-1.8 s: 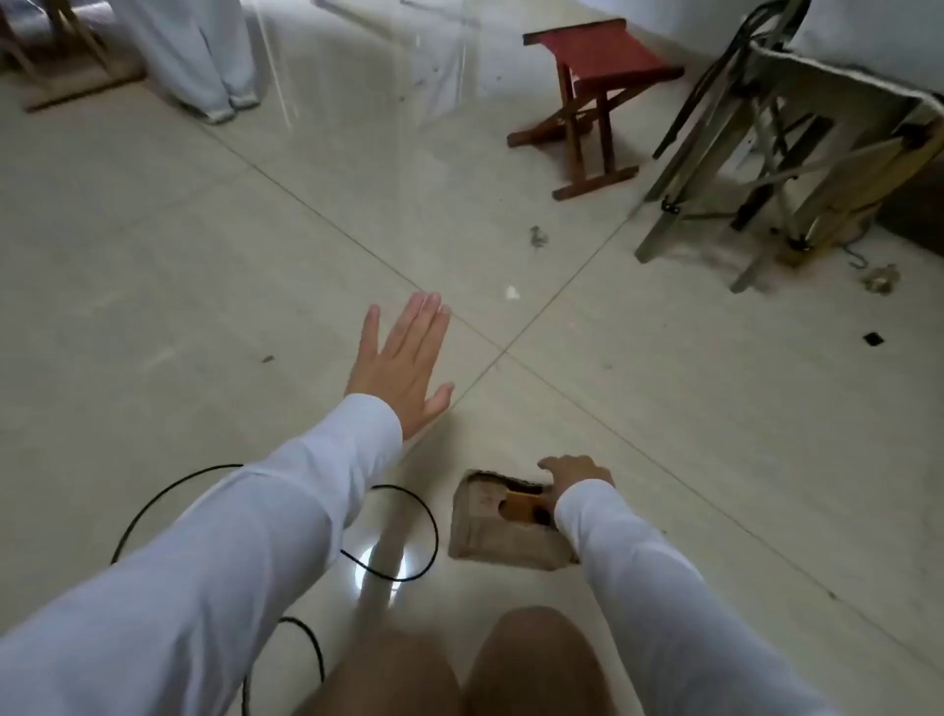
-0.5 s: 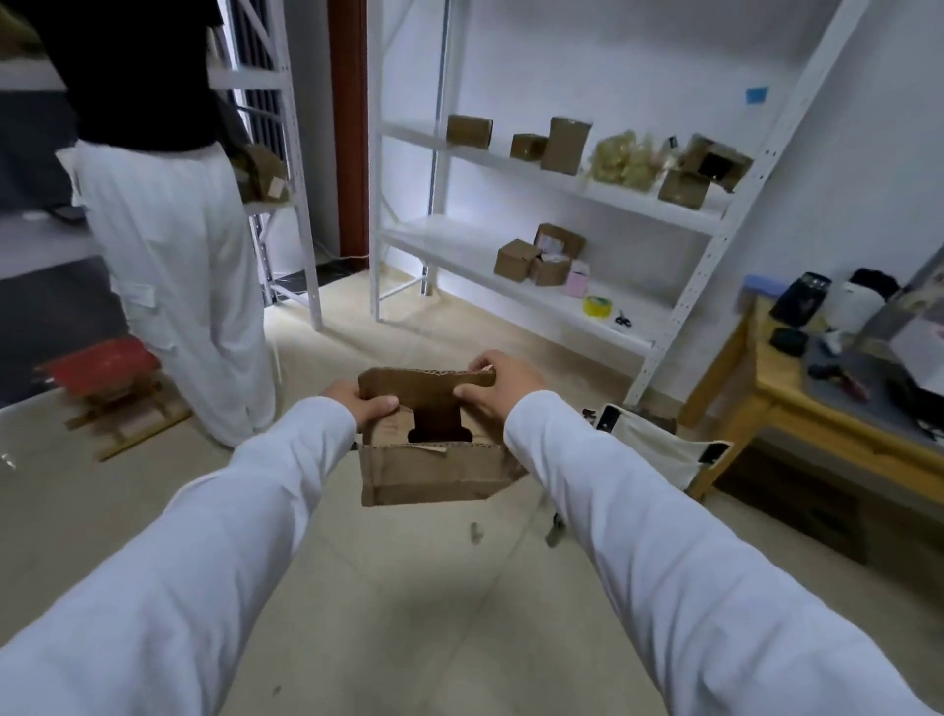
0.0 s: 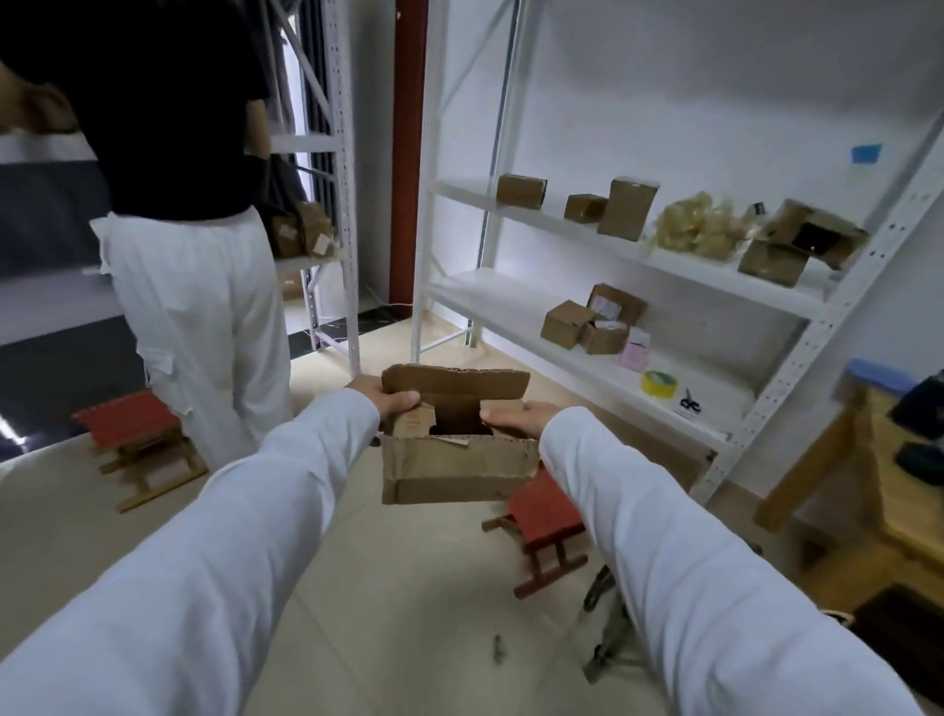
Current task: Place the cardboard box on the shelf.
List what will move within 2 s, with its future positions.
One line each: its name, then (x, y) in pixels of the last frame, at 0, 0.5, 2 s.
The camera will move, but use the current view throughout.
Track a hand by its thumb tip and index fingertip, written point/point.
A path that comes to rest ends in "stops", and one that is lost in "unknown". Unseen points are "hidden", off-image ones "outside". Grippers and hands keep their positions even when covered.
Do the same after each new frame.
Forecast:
small brown cardboard box with loose flaps: (456, 438) (433, 372) (487, 280)
left hand: (420, 394)/(401, 399) (411, 332)/(395, 338) (484, 268)/(459, 251)
right hand: (465, 414)/(498, 418) (429, 361)/(476, 363) (492, 273)/(505, 281)

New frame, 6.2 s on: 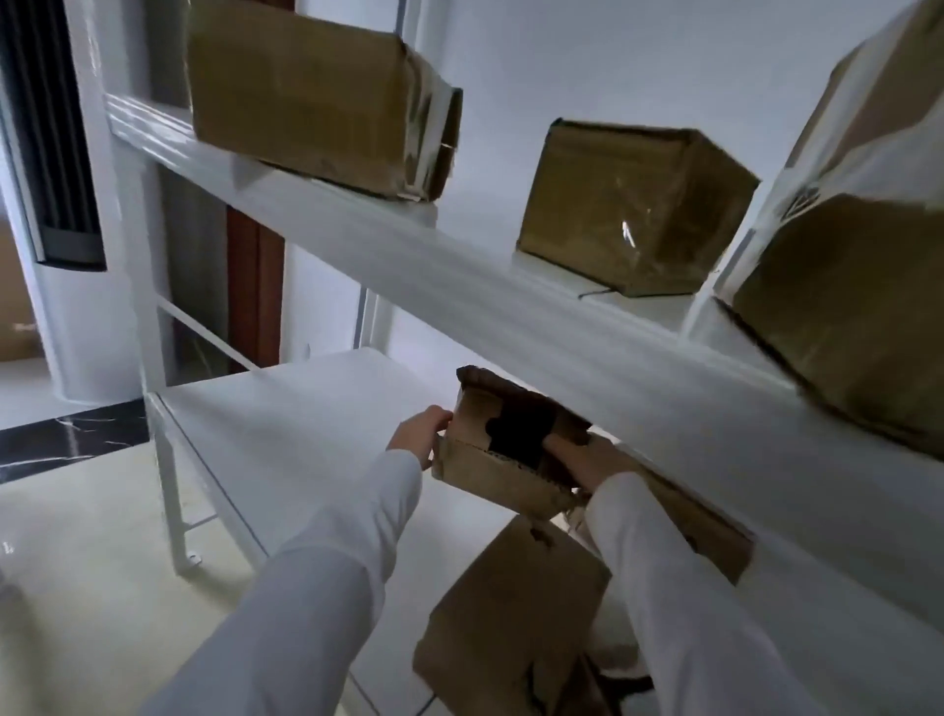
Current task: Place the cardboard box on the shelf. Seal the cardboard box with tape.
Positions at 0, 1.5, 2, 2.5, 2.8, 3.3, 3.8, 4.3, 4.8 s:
small brown cardboard box with loose flaps: (509, 443) (749, 574) outside outside outside outside outside outside outside
left hand: (443, 416)/(461, 422) (689, 559)/(665, 511) outside outside outside outside outside outside outside
right hand: (541, 436)/(547, 445) (831, 587)/(807, 585) outside outside outside outside outside outside outside

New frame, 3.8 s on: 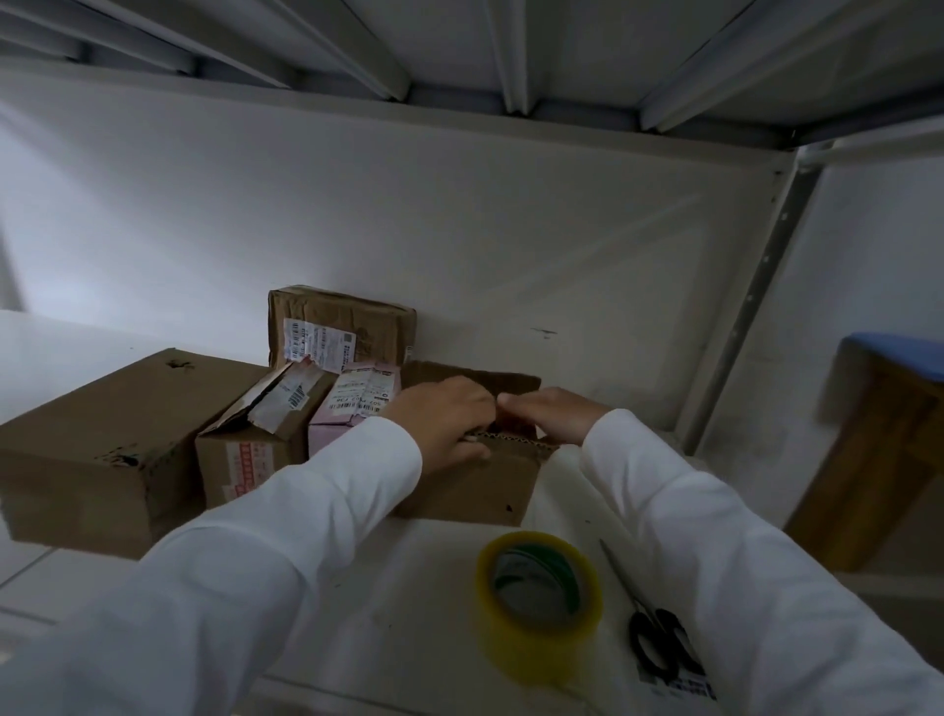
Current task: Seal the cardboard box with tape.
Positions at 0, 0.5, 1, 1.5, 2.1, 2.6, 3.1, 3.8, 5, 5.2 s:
small brown cardboard box with loose flaps: (472, 455) (471, 457) (475, 456) (474, 460) (459, 468) (439, 468) (433, 467) (427, 470) (427, 459) (427, 459)
yellow roll of packing tape: (537, 602) (537, 602) (537, 602) (558, 536) (538, 512) (521, 491) (518, 489) (513, 497) (533, 499) (544, 507)
left hand: (493, 446)/(489, 421) (493, 431)/(463, 385) (494, 446)/(465, 388) (494, 441)/(443, 374) (484, 427)/(462, 394) (514, 473)/(517, 422) (512, 475)/(510, 422) (509, 463)/(510, 431) (533, 526)/(543, 431) (553, 436)/(538, 429)
right hand: (498, 392)/(492, 417) (497, 481)/(506, 396) (535, 513)/(549, 488) (562, 526)/(554, 518) (541, 487)/(522, 467) (519, 462)/(515, 472) (526, 442)/(502, 466) (507, 433)/(487, 449) (538, 421)/(511, 464) (543, 424)/(508, 448)

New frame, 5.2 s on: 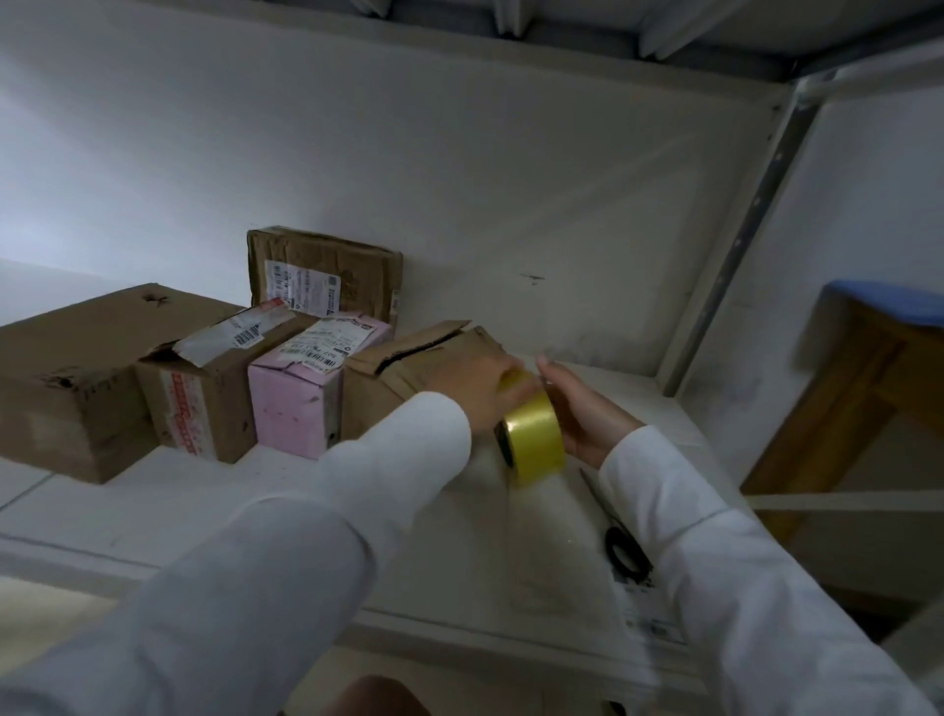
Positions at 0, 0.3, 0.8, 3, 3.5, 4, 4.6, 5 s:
yellow roll of packing tape: (531, 434) (522, 449) (522, 436) (512, 439) (513, 428) (518, 430) (521, 417) (507, 415)
left hand: (541, 370)/(525, 366) (514, 410)/(506, 396) (496, 485)/(514, 466) (537, 386)/(499, 387) (506, 370)/(499, 381) (508, 371)/(503, 375) (523, 393)/(528, 362) (511, 410)/(503, 370)
right hand: (530, 359)/(496, 384) (517, 390)/(505, 407) (531, 382)/(513, 402) unknown

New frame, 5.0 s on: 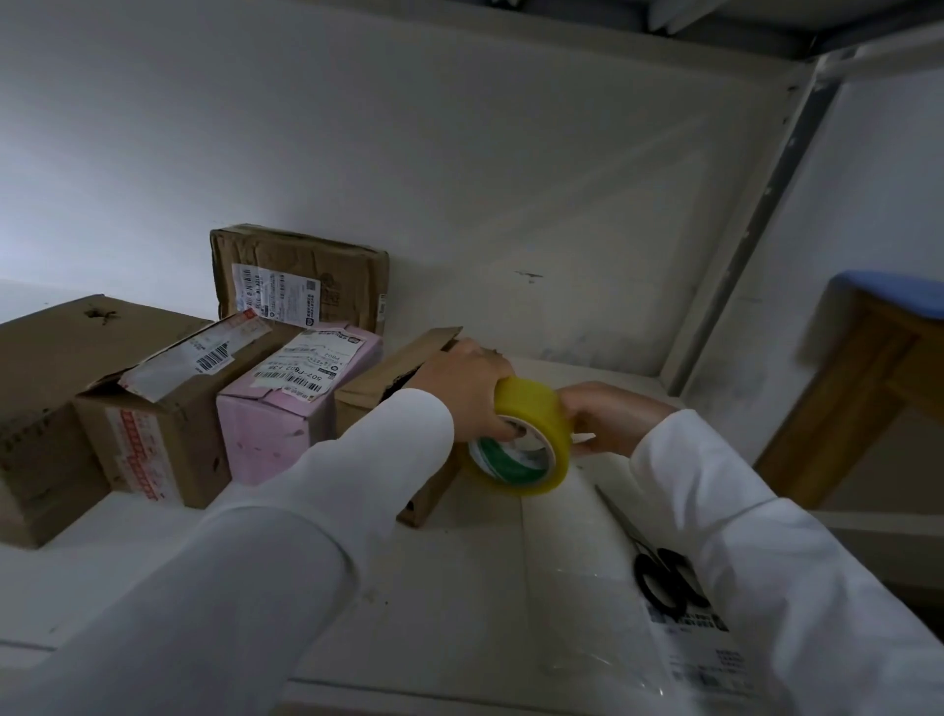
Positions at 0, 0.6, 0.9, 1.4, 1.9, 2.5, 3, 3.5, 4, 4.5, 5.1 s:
yellow roll of packing tape: (519, 437) (520, 441) (518, 441) (529, 441) (531, 443) (540, 448) (531, 444) (514, 450) (508, 448) (510, 447) (505, 457)
left hand: (525, 432)/(511, 385) (532, 446)/(521, 394) (531, 443)/(518, 394) (530, 440)/(516, 393) (533, 442)/(523, 393) (512, 390)/(525, 395) (537, 416)/(529, 394) (531, 422)/(517, 386) (518, 420)/(512, 407) (522, 416)/(526, 387) (514, 391)/(503, 396)
right hand: (539, 408)/(528, 409) (551, 422)/(527, 418) (525, 399)/(516, 404) (555, 409)/(533, 406) (544, 403)/(527, 401) (536, 390)/(517, 419) (539, 377)/(508, 402) (503, 377)/(476, 409) (499, 385)/(474, 402) (512, 381)/(477, 397) (500, 398)/(473, 416)

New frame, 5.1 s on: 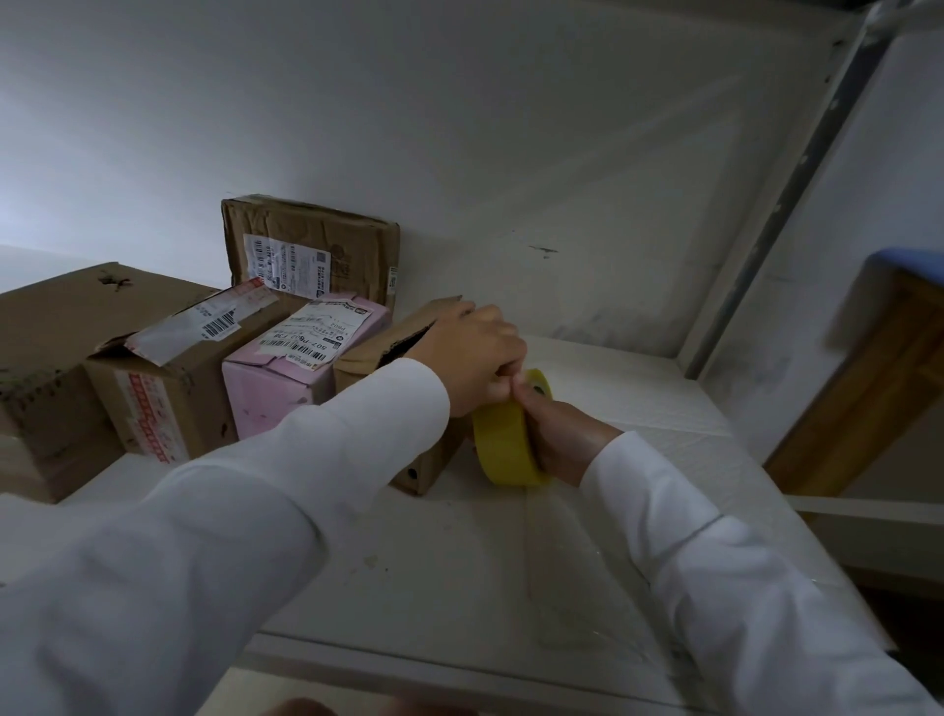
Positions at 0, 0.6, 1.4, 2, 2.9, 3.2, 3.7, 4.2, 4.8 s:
small brown cardboard box with loose flaps: (410, 381) (413, 379) (436, 401) (452, 453) (446, 465) (446, 465) (453, 463) (449, 465) (444, 457)
yellow roll of packing tape: (510, 431) (517, 427) (607, 428) (628, 434) (593, 413) (584, 403) (566, 426) (543, 459) (543, 459)
left hand: (521, 364)/(509, 370) (505, 341)/(500, 336) (471, 385)/(430, 324) (426, 411)/(394, 422) (539, 330)/(516, 371) (483, 322)/(487, 340) (467, 350)/(457, 361) (470, 372)/(476, 347) (449, 395)/(438, 371)
right hand: (507, 372)/(480, 391) (483, 367)/(530, 349) (592, 354)/(584, 362) (577, 347)/(573, 365) (544, 348)/(553, 366) (538, 315)/(546, 346) (507, 344)/(544, 375) (476, 377)/(495, 365) (440, 422)/(466, 358)

